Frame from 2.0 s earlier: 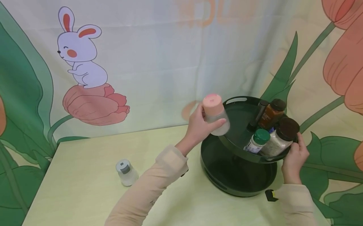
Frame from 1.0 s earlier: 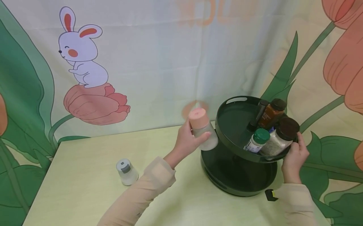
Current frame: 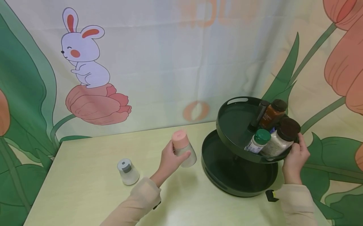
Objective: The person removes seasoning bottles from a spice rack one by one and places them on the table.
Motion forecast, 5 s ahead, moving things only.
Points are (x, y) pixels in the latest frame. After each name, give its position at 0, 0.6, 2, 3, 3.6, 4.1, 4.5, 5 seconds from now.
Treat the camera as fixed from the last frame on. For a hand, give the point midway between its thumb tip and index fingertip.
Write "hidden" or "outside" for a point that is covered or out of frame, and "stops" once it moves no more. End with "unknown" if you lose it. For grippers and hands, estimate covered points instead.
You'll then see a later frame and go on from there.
pink-capped glass shaker: (184, 149) (177, 157) (162, 168) (153, 168) (149, 167) (148, 165) (148, 166) (147, 169)
left hand: (182, 142) (176, 149) (161, 160) (152, 160) (149, 159) (148, 157) (146, 152) (147, 146)

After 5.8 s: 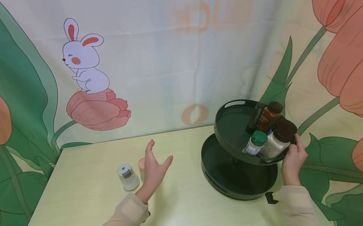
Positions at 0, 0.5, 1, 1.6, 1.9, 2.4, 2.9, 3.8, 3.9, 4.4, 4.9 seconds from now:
small green-capped spice bottle: (255, 144) (255, 144) (255, 144) (255, 144) (255, 144) (255, 144) (255, 144) (255, 144) (244, 138) stops
left hand: (161, 144) (175, 142) (189, 139) (203, 139) (208, 138) (218, 138) (227, 139) (234, 137) stops

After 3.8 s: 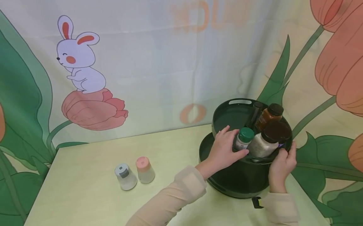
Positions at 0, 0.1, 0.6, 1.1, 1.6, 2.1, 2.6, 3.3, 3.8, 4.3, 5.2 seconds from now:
small green-capped spice bottle: (243, 140) (243, 140) (243, 139) (244, 138) (243, 134) (238, 132) (230, 137) (216, 156) (199, 164) (192, 159) (181, 163)
left hand: (233, 137) (233, 137) (234, 138) (234, 137) (237, 133) (233, 132) (226, 137) (215, 148) (200, 153) (192, 154) (181, 158)

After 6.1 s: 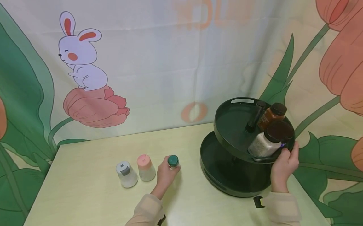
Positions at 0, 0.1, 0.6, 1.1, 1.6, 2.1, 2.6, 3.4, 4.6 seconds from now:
small green-capped spice bottle: (174, 165) (173, 165) (170, 164) (166, 164) (164, 165) (162, 164) stops
left hand: (174, 157) (173, 156) (170, 156) (166, 155) (164, 156) (162, 156) (161, 156) (161, 162) (160, 162)

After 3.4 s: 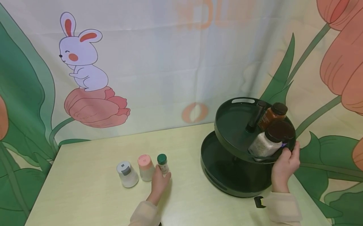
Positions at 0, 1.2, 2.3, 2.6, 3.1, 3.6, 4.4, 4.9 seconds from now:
left hand: (162, 162) (161, 162) (168, 158) (170, 158) (176, 156) (182, 154) (190, 152) (196, 149)
right hand: (277, 140) (277, 139) (279, 127) (279, 129) (279, 131) (277, 134) (276, 138) (273, 140)

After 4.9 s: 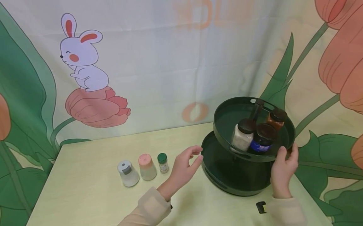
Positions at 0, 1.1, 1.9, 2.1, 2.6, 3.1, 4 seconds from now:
left hand: (196, 148) (210, 136) (221, 133) (223, 132) (227, 131) (229, 130) (230, 131)
right hand: (272, 139) (277, 130) (276, 132) (277, 132) (277, 133) stops

